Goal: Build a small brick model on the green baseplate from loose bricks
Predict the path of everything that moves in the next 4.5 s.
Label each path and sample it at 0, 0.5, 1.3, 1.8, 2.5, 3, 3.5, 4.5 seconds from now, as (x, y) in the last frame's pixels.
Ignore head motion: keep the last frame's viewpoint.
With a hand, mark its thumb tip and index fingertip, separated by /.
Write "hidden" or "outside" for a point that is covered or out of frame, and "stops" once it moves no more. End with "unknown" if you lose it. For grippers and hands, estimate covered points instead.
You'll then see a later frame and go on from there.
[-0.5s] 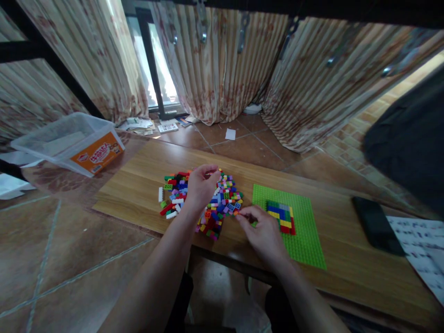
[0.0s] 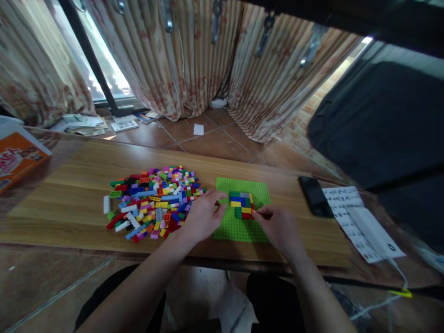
left hand: (223, 206)/(229, 200) (235, 214)/(241, 210) (238, 219)/(247, 214) (238, 219)/(246, 216) (237, 219)/(246, 215) (236, 219)/(247, 214) (236, 219)/(246, 213) (233, 214)/(242, 211)

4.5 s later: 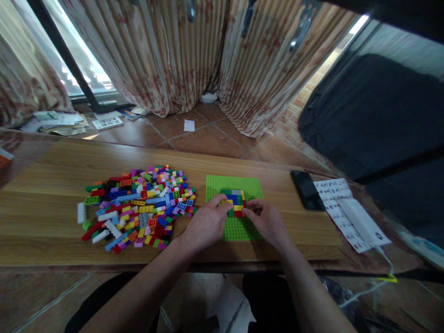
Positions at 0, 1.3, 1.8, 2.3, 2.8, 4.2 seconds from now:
left hand: (224, 215)/(234, 210) (220, 211)/(229, 204) (221, 212)/(229, 204) (221, 212)/(228, 205) (221, 206)/(226, 202) (149, 173)/(153, 166)
right hand: (243, 210)/(246, 207) (245, 212)/(245, 214) (242, 215)/(245, 213) (241, 215)/(244, 213) (240, 195)/(241, 189) (270, 182)/(257, 175)

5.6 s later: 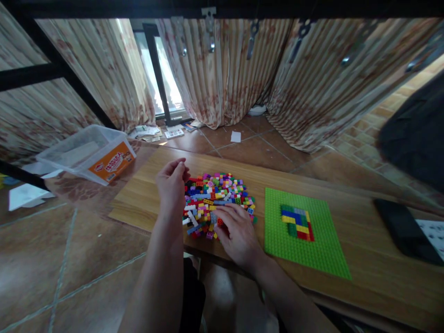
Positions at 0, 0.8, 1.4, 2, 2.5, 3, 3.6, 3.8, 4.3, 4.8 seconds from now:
light grey-blue brick: hidden (267, 202) (285, 224) (288, 226) (286, 225) (287, 225) (288, 225) (287, 226) stops
left hand: (185, 163)/(186, 161) (233, 175)/(231, 171) (276, 224)/(282, 222) (283, 224)/(286, 218) (279, 222)/(280, 213) (277, 222)/(278, 213) (281, 223)/(281, 218) (282, 223)/(282, 218) (281, 220)/(282, 218) (283, 224)/(289, 201)
right hand: (217, 225)/(210, 213) (269, 209)/(267, 199) (288, 231)/(284, 217) (315, 218)/(313, 212) (302, 221)/(308, 212) (292, 223)/(305, 209) (291, 224)/(304, 208) (290, 223)/(303, 207) (309, 216)/(311, 207) (318, 216)/(309, 205)

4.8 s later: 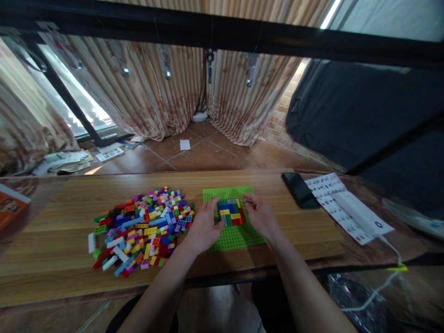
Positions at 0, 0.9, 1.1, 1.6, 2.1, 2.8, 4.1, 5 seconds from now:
left hand: (220, 222)/(222, 200) (214, 218)/(215, 201) (221, 225)/(218, 203) (223, 227)/(218, 203) (177, 203)/(181, 197) (130, 228)/(136, 223) (127, 211)/(135, 209) (106, 231)/(109, 221)
right hand: (247, 204)/(241, 196) (255, 203)/(249, 196) (252, 203)/(245, 197) (239, 202)/(234, 198) (210, 203)/(209, 201) (192, 218)/(185, 211) (185, 226)/(182, 224) (183, 226)/(181, 225)

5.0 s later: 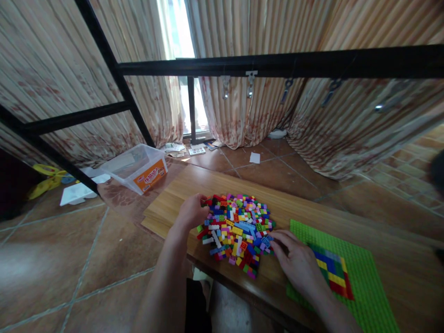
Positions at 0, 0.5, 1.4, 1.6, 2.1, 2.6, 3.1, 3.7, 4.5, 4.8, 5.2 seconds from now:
dark blue brick: hidden (257, 212) (303, 235) (309, 235) (322, 232) (342, 238) (327, 245) (323, 248) (321, 245) stops
red brick: (203, 202) (251, 206) hidden hidden (304, 232) (292, 233) hidden hidden hidden hidden hidden
lime green brick: hidden hidden hidden hidden (299, 239) (288, 240) hidden hidden hidden hidden hidden
left hand: (209, 210)/(210, 203) (256, 218)/(258, 209) (310, 228)/(302, 238) (313, 230)/(304, 239) (313, 230)/(307, 236) (300, 225)/(301, 233) (310, 237)/(313, 247) (307, 244)/(314, 242) (306, 246)/(309, 243) (304, 245)/(309, 244) (305, 246)/(313, 243)
right hand: (273, 241)/(267, 237) (284, 233)/(280, 224) (293, 239)/(294, 226) (300, 240)/(299, 229) (317, 239)/(313, 227) (337, 243)/(332, 229) (331, 253)/(315, 233) (320, 253)/(312, 239) (323, 253)/(316, 238) (322, 254)/(315, 239) (321, 254)/(312, 241)

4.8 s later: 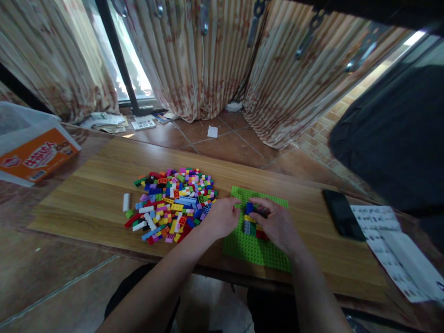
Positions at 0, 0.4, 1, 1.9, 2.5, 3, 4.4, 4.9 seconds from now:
red brick: hidden hidden hidden hidden (243, 198) (243, 197) (233, 197) (238, 197)
left hand: (238, 209)/(243, 207) (239, 210)/(246, 205) (246, 205)/(248, 207) (246, 191)/(245, 199) (239, 180)/(252, 190) (239, 179)/(254, 187) (245, 206)/(246, 194) (234, 185)/(238, 190)
right hand: (251, 213)/(248, 201) (251, 213)/(246, 204) (251, 214)/(247, 194) (273, 200)/(270, 189) (254, 206)/(250, 199) (241, 206)/(242, 203) (233, 208)/(234, 196) (238, 204)/(241, 196)

